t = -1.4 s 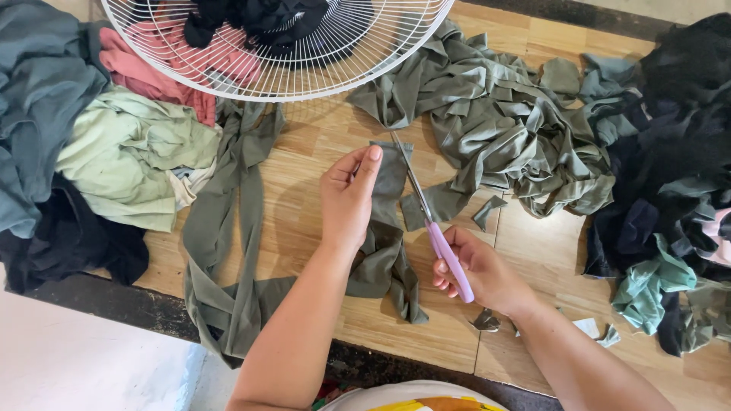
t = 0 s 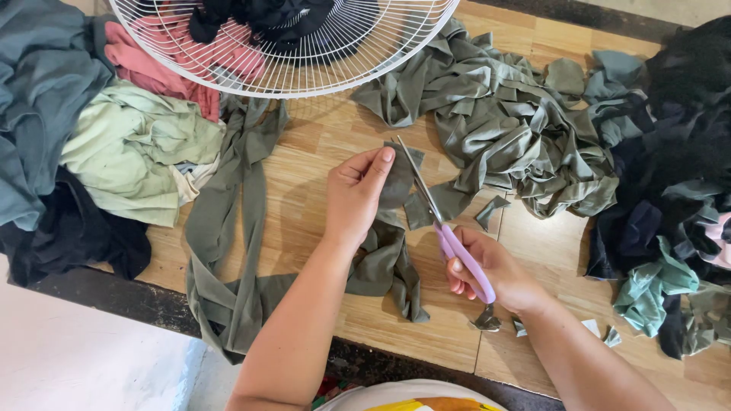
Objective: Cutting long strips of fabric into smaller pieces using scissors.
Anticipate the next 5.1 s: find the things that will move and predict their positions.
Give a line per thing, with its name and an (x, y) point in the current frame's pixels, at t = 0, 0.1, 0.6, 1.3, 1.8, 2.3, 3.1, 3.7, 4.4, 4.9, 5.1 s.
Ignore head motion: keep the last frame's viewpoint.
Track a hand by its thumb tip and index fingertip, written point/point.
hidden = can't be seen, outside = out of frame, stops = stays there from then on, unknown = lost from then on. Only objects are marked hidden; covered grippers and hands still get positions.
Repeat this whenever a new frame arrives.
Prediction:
purple-handled scissors: (442, 227) (443, 226) (442, 224) (447, 226) (450, 229) (452, 225) (460, 218) (455, 224) stops
left hand: (389, 154)/(394, 156) (388, 155)/(395, 157) (381, 149)/(387, 153) (375, 148)/(378, 153) (388, 164)/(381, 130) (391, 163)/(388, 133) (394, 162)/(396, 167) (389, 164)/(396, 171) (397, 172)/(399, 172) (393, 164)/(394, 162) (395, 167)/(397, 164)
right hand: (448, 261)/(447, 257) (451, 260)/(447, 254) (446, 257)/(449, 254) (459, 263)/(469, 261) (463, 265)/(467, 259) (464, 264)/(468, 260) (466, 251)/(465, 251) (467, 260)/(462, 253) stops

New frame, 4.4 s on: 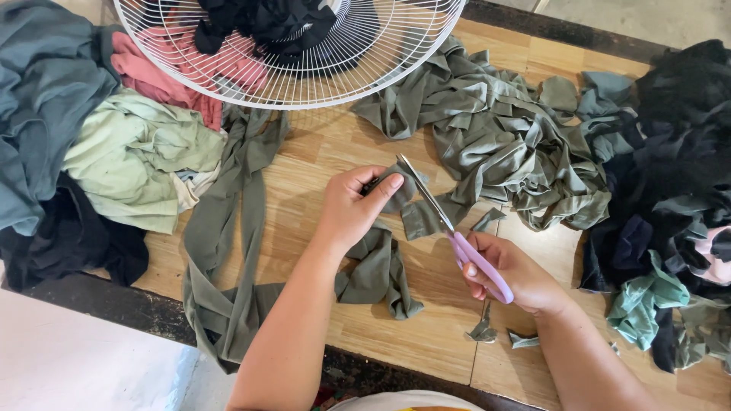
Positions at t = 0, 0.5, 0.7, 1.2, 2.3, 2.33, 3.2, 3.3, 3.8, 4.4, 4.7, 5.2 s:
purple-handled scissors: (452, 232) (454, 235) (453, 234) (453, 237) (462, 244) (464, 244) (466, 254) (466, 255) (464, 242) (498, 191) (523, 177) (662, 169)
olive green fabric strip: (378, 248) (379, 248) (379, 249) (376, 248) (377, 255) (378, 256) (380, 261) (380, 261) (380, 259) (403, 257) (415, 266) (444, 209)
left hand: (398, 181)/(399, 181) (394, 173)/(395, 171) (396, 176)/(397, 174) (384, 172)/(385, 175) (403, 207)/(400, 204) (403, 207)/(401, 203) (408, 231)/(406, 228) (408, 231)/(407, 226) (409, 225)/(407, 222) (439, 205)/(433, 198) (461, 226)/(458, 219) (392, 223)/(396, 209)
right hand: (462, 270)/(462, 263) (466, 272)/(461, 264) (464, 270)/(462, 263) (466, 276)/(470, 270) (477, 283)/(482, 274) (478, 283)/(485, 274) (482, 287)/(499, 278) (482, 286)/(500, 278) (479, 281)/(494, 274) (470, 230)/(480, 209) (477, 225)/(489, 200) (574, 180)/(593, 183)

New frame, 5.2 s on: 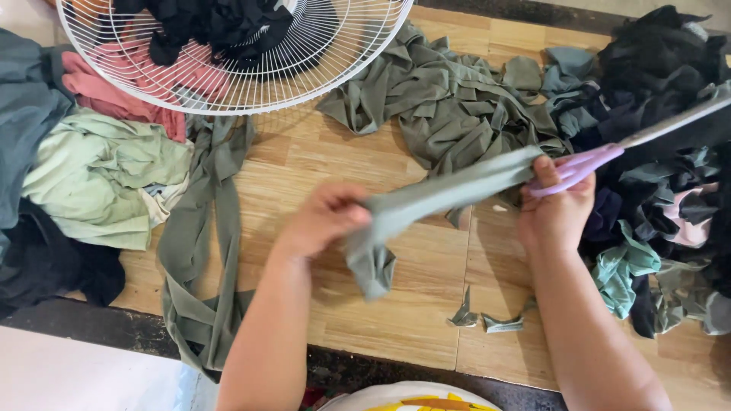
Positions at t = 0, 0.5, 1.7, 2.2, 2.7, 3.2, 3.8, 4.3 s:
purple-handled scissors: (620, 146) (646, 156) (497, 167) (514, 169) (483, 178) (489, 168) (503, 163) (411, 211)
olive green fabric strip: (417, 202) (380, 145) (431, 196) (433, 199) (431, 196) (432, 199) (433, 201) (374, 200)
left hand: (364, 220)/(369, 205) (260, 160)/(230, 118) (410, 193)/(388, 151) (430, 210)/(405, 164) (432, 217)/(418, 171) (429, 213)/(426, 190) (448, 223)/(439, 205) (338, 158)/(339, 157)
right hand: (539, 163)/(558, 165) (563, 159)/(590, 171) (448, 211)/(467, 187) (457, 207)/(486, 182) (447, 217)/(469, 196) (444, 219)/(460, 202) (451, 215)/(465, 189) (428, 245)/(411, 248)

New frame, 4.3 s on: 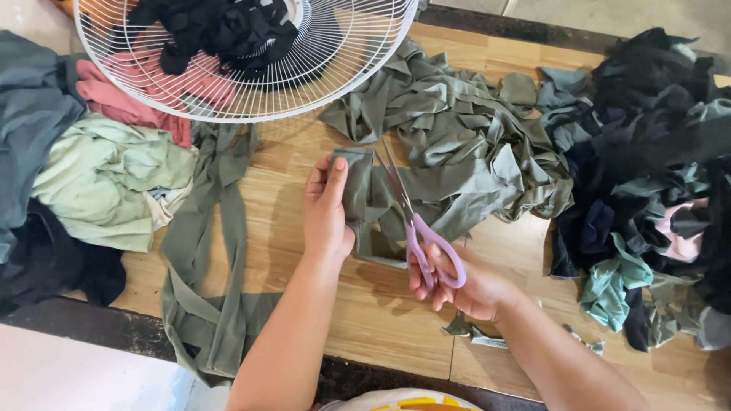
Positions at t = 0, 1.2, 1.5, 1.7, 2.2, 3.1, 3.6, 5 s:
purple-handled scissors: (411, 217) (463, 189) (489, 183) (486, 187) (425, 214) (422, 224) stops
olive green fabric strip: (375, 205) (418, 228) (420, 227) (422, 236) (388, 198) (390, 202) (390, 201) (386, 206)
left hand: (340, 164)/(340, 163) (423, 238)/(418, 210) (430, 246)/(427, 216) (426, 228)/(424, 227) (373, 126)/(370, 117) (380, 136)/(374, 130) (377, 135)/(373, 131) (383, 151)/(362, 128)
right hand: (427, 250)/(410, 253) (437, 233)/(452, 220) (445, 225)/(464, 214) (447, 228)/(466, 218) (433, 263)/(422, 242) (421, 265)/(424, 260) (419, 262)/(424, 262) (427, 258)/(434, 254)

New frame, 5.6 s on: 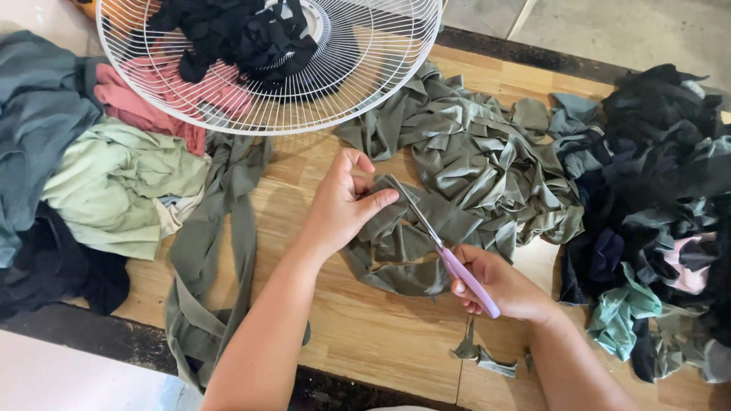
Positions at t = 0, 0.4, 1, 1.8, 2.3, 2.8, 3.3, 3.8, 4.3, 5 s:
purple-handled scissors: (441, 245) (439, 246) (443, 247) (441, 246) (442, 251) (439, 255) (436, 258) (449, 232) (432, 242) (434, 242)
left hand: (394, 193)/(369, 171) (388, 194)/(362, 171) (382, 190)/(360, 163) (376, 189)/(355, 162) (384, 202)/(366, 168) (386, 217)/(372, 170) (382, 227)/(377, 170) (378, 175)/(358, 149) (384, 176)/(366, 152) (385, 176)/(361, 153)
right hand: (448, 286)/(456, 278) (450, 287)/(460, 279) (453, 286)/(463, 280) (452, 286)/(462, 281) (452, 291)/(457, 281) (454, 296)/(455, 283) (450, 294)/(461, 286) (445, 271)/(439, 260) (430, 277)/(432, 267) (433, 279)/(437, 271)

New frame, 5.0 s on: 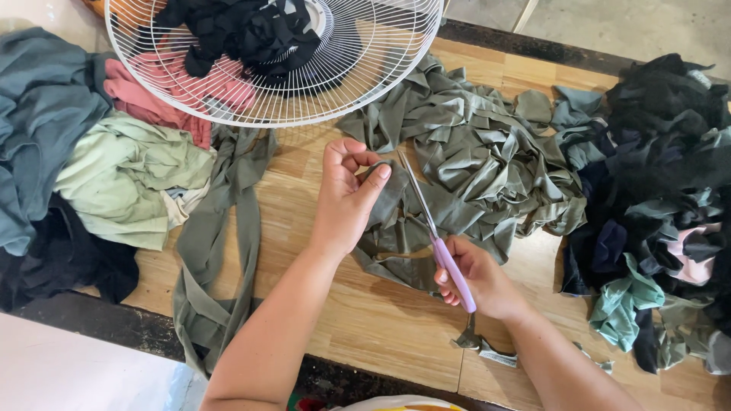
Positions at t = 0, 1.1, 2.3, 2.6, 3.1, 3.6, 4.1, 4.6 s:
purple-handled scissors: (436, 237) (437, 235) (510, 205) (510, 203) (509, 204) (490, 207) (500, 204) (442, 218)
olive green fabric strip: (396, 221) (396, 223) (426, 221) (430, 220) (428, 217) (423, 220) (424, 214) (409, 231)
left hand: (386, 171)/(363, 149) (383, 169)/(359, 157) (444, 256)/(430, 236) (438, 239)/(429, 233) (440, 244)/(441, 235) (440, 238)/(436, 198) (437, 240)/(445, 223) (402, 202)/(397, 188)
right hand: (435, 274)/(439, 266) (436, 271)/(440, 264) (456, 241)/(469, 222) (456, 237)/(472, 220) (454, 240)/(466, 222) (446, 241)/(462, 227) (450, 240)/(462, 226) (443, 245)/(463, 234)

